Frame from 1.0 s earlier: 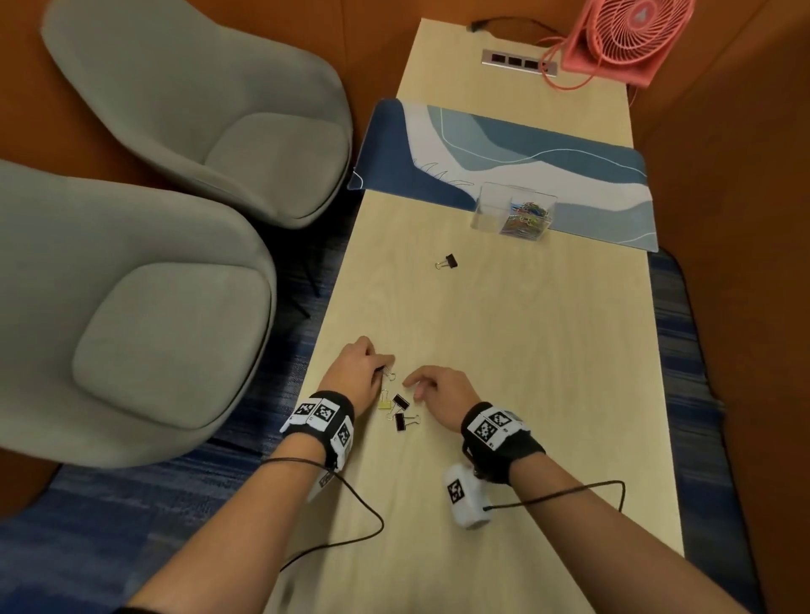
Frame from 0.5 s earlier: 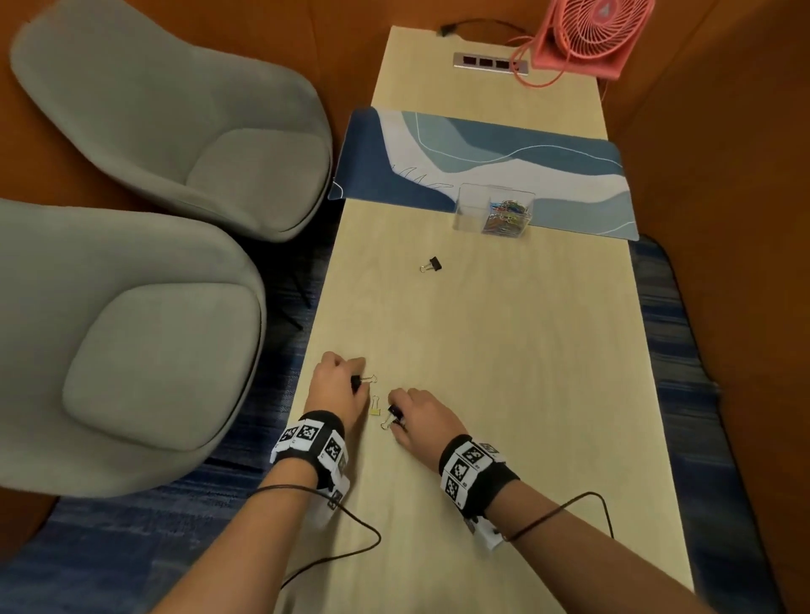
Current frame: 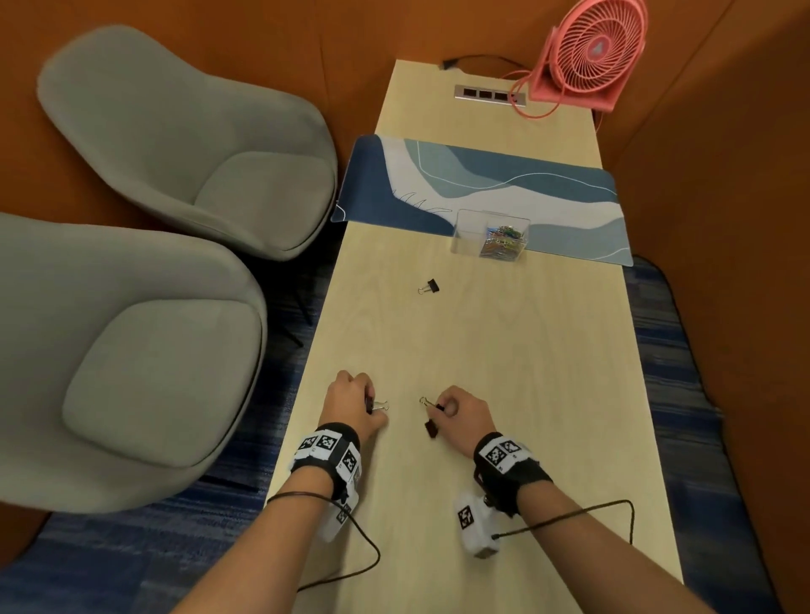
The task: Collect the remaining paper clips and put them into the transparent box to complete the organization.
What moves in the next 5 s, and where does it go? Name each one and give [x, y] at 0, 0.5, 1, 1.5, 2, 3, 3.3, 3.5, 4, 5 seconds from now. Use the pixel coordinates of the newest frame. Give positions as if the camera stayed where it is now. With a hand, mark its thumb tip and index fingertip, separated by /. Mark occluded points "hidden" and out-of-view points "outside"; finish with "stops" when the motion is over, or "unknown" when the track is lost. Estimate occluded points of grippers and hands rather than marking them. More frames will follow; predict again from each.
black binder clip: [372, 405] [406, 332] [436, 269] [465, 207] hidden hidden hidden hidden hidden hidden
black binder clip: [437, 406] [456, 379] [471, 353] [503, 238] [488, 215] hidden hidden hidden hidden hidden
black binder clip: [432, 429] [432, 429] [432, 429] [432, 429] [432, 429] [455, 410] [461, 424] [461, 423] [471, 405] [491, 245]
yellow binder clip: [371, 431] [371, 431] [371, 431] [371, 431] [371, 431] [371, 431] [378, 433] [385, 431] [407, 426] [441, 298]
left hand: [380, 415]/[373, 402] [373, 404]/[377, 393] [391, 388]/[401, 384] [471, 210]/[478, 201] [446, 217]/[454, 215] [374, 449]/[375, 414] [377, 436]/[376, 425] [378, 437]/[391, 423] [410, 438]/[409, 417] [439, 315]/[443, 303]
right hand: [433, 409]/[440, 409] [449, 381]/[458, 385] [463, 356]/[469, 361] [504, 237]/[504, 237] [488, 218]/[480, 215] [456, 417]/[447, 418] [463, 430]/[451, 433] [464, 430]/[452, 433] [469, 411]/[460, 411] [490, 241]/[489, 236]

